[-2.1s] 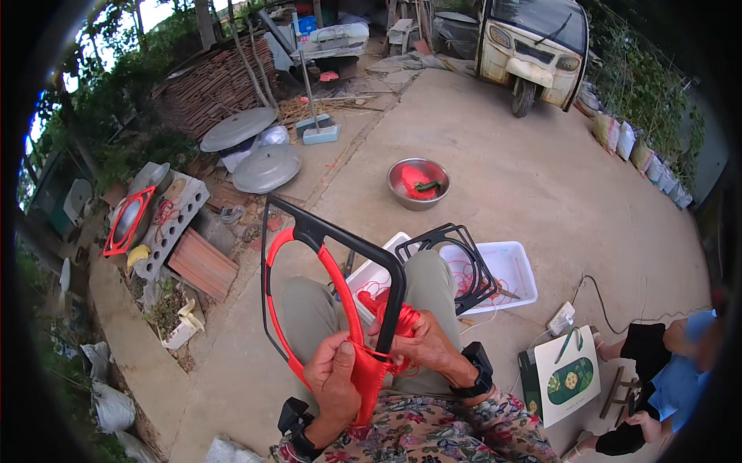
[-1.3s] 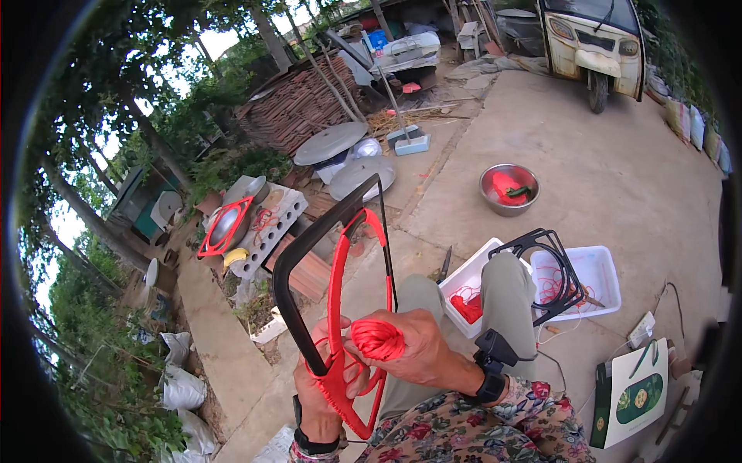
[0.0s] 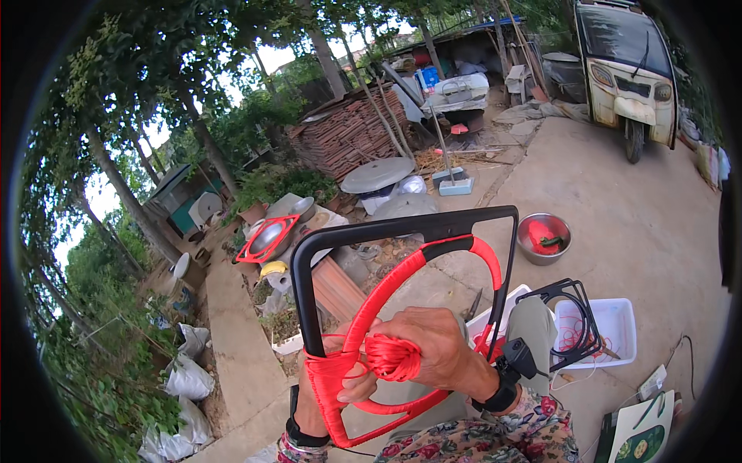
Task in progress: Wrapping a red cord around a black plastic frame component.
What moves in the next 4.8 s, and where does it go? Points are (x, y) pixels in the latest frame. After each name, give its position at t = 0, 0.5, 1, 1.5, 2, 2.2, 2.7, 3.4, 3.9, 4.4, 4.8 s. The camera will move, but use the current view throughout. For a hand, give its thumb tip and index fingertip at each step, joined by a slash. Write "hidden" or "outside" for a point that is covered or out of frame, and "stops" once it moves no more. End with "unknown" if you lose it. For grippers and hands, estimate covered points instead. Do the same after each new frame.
black plastic frame partly wrapped in red: (385, 289) (409, 321) (411, 330) (428, 340) (430, 345) (431, 346) (418, 338) (409, 339) (412, 339) (436, 338) (424, 280)
bundle of red cord: (393, 358) (412, 396) (424, 387) (431, 410) (440, 406) (437, 406) (451, 383) (438, 377) (460, 371) (482, 379) (516, 339)
left hand: (333, 342)/(372, 324) (360, 368)/(385, 355) (366, 371)/(398, 357) (386, 378)/(411, 359) (398, 375)/(417, 354) (399, 374)/(419, 354) (377, 370)/(416, 356) (377, 376)/(408, 356) (386, 378)/(409, 378) (413, 363)/(437, 360) (397, 318)/(426, 319)
right hand: (379, 359)/(379, 330) (389, 383)/(388, 361) (390, 385)/(394, 361) (409, 392)/(410, 373) (417, 392)/(419, 375) (416, 389)/(419, 374) (418, 394)/(420, 382) (412, 387)/(410, 380) (432, 391)/(432, 382) (473, 399)/(471, 380) (488, 361)/(489, 333)

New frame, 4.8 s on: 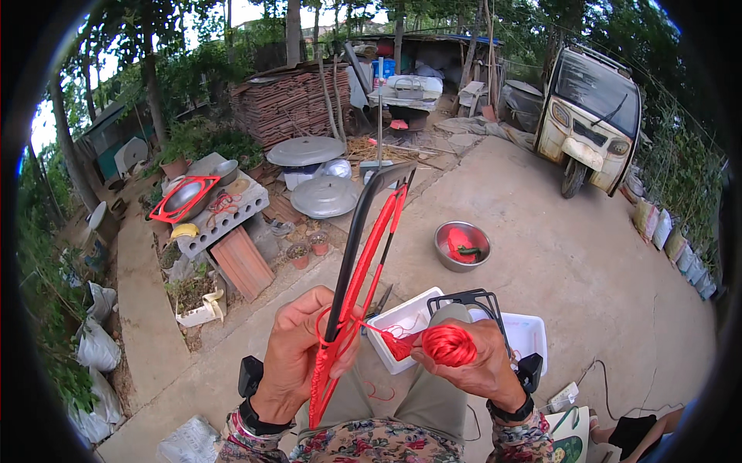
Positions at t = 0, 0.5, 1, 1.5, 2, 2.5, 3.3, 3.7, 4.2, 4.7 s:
black plastic frame partly wrapped in red: (361, 272) (432, 330) (449, 351) (447, 351) (448, 352) (446, 353) (436, 363) (438, 364) (446, 365) (449, 367)
bundle of red cord: (449, 345) (471, 376) (478, 400) (481, 401) (474, 384) (468, 388) (459, 389) (457, 391) (454, 413) (455, 413)
left hand: (327, 311)/(359, 315) (416, 361)/(417, 363) (431, 378)/(436, 379) (433, 385)/(435, 384) (429, 381)/(431, 382) (428, 384)/(430, 384) (416, 391)/(418, 390) (417, 393)/(419, 391) (421, 397)/(424, 394) (423, 397)/(426, 397)
right hand: (417, 365)/(420, 336) (453, 380)/(456, 384) (464, 401)/(464, 408) (466, 403)/(465, 406) (454, 383)/(456, 381) (450, 387)/(454, 385) (446, 390)/(454, 381) (449, 392)/(454, 383) (441, 419)/(446, 412) (444, 422)/(448, 413)

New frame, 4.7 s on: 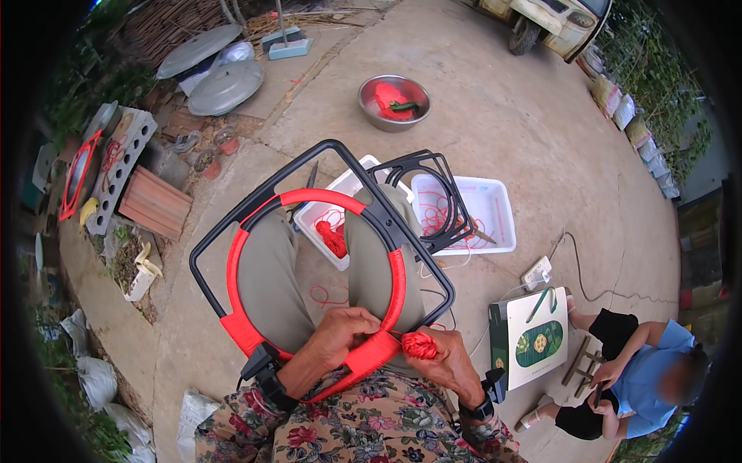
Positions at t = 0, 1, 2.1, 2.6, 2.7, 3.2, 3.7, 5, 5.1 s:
black plastic frame partly wrapped in red: (398, 278) (389, 268) (369, 265) (363, 265) (359, 266) (358, 268) (363, 268) (356, 268) (356, 268)
bundle of red cord: (419, 345) (448, 338) (453, 375) (462, 347) (468, 333) (419, 339) (429, 349) (422, 353) (422, 353)
left hand: (374, 325)/(378, 324) (389, 323)/(394, 322) (370, 319)/(376, 321) (365, 313)/(370, 316) (363, 313)/(369, 315) (363, 331)/(370, 320) (364, 332)/(371, 319) (354, 312)/(361, 316) (355, 313)/(362, 316)
right hand: (407, 359)/(410, 347) (412, 340)/(416, 333) (435, 384)/(443, 380) (450, 354)/(457, 345) (444, 339)/(448, 323) (391, 339)/(402, 356) (399, 353)/(410, 366) (394, 356)/(403, 364) (394, 356)/(403, 364)

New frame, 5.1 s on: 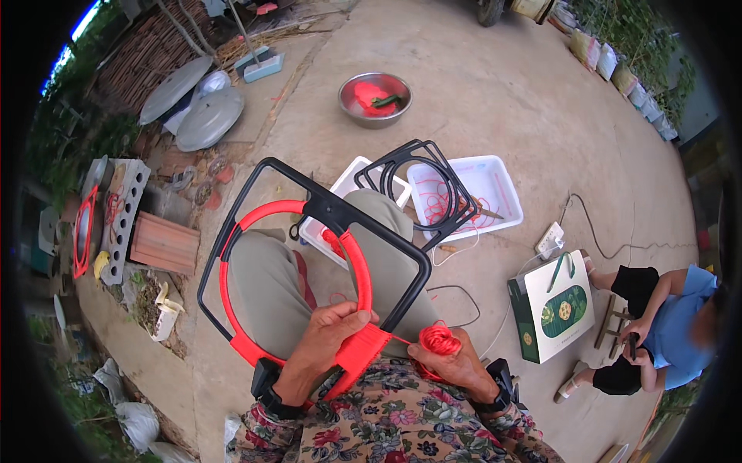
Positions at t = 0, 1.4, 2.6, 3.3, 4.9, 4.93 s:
black plastic frame partly wrapped in red: (361, 270) (297, 266) (132, 358) (151, 340) (333, 266) (332, 266)
bundle of red cord: (438, 343) (411, 319) outside outside (448, 321) (449, 318)
left hand: (366, 314)/(374, 316) (330, 316)/(339, 308) (179, 412)/(166, 376) (182, 402)/(204, 369) (363, 317)/(368, 316) (363, 317)/(368, 316)
right hand: (411, 350)/(421, 356) (378, 332)/(393, 333) outside outside (427, 334)/(429, 330) (429, 333)/(431, 327)

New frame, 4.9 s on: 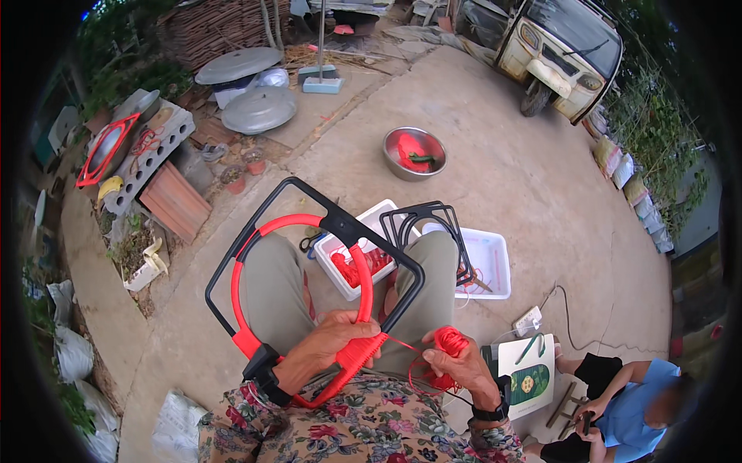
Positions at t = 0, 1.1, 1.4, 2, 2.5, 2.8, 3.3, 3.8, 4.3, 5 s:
black plastic frame partly wrapped in red: (363, 278) (339, 279) (334, 275) (328, 267) (332, 266) (332, 266) (333, 270) (321, 272) (323, 275) (326, 277)
bundle of red cord: (448, 346) (609, 339) (429, 302) (347, 290) (351, 290) (351, 294) (360, 300) (496, 368) (420, 351) (435, 351)
left hand: (377, 327)/(378, 330) (356, 314)/(358, 319) (353, 318)/(356, 318) (352, 316)/(360, 300) (354, 315)/(361, 301) (356, 313)/(361, 302) (354, 310)/(357, 284) (338, 299)/(345, 281) (340, 300)/(348, 290) (343, 315)/(344, 312)
right hand: (428, 354)/(429, 351) (632, 327)/(632, 297) (428, 298)/(427, 286) (366, 316)/(362, 302) (401, 315)/(398, 314) (345, 313)/(344, 281) (401, 260)/(389, 250) (503, 343)/(501, 344) (369, 317)/(367, 323) (381, 343)/(394, 363)

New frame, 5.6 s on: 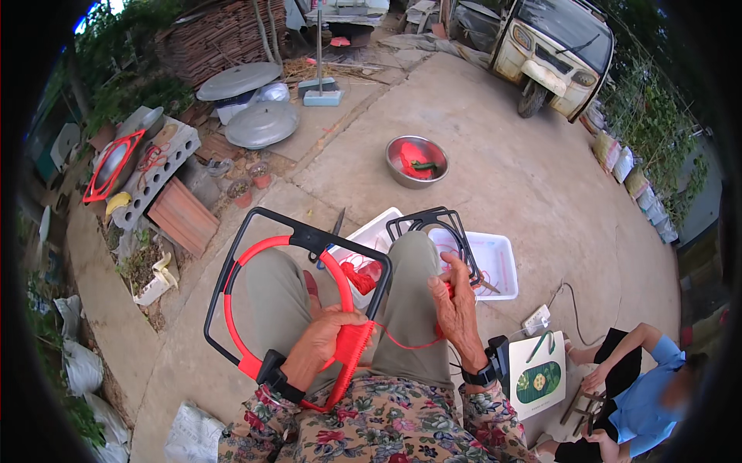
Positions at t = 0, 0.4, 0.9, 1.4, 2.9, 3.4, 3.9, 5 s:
bundle of red cord: (444, 299) (433, 309) (393, 282) (369, 277) (372, 270) (366, 265) (432, 314) (402, 344)
right hand: (431, 282)/(447, 257) (421, 314)/(429, 281) (392, 286)/(398, 259) (364, 290)/(360, 268) (384, 316)/(388, 315) (380, 307)/(374, 296) (451, 320)/(451, 306) (381, 354)/(389, 356)

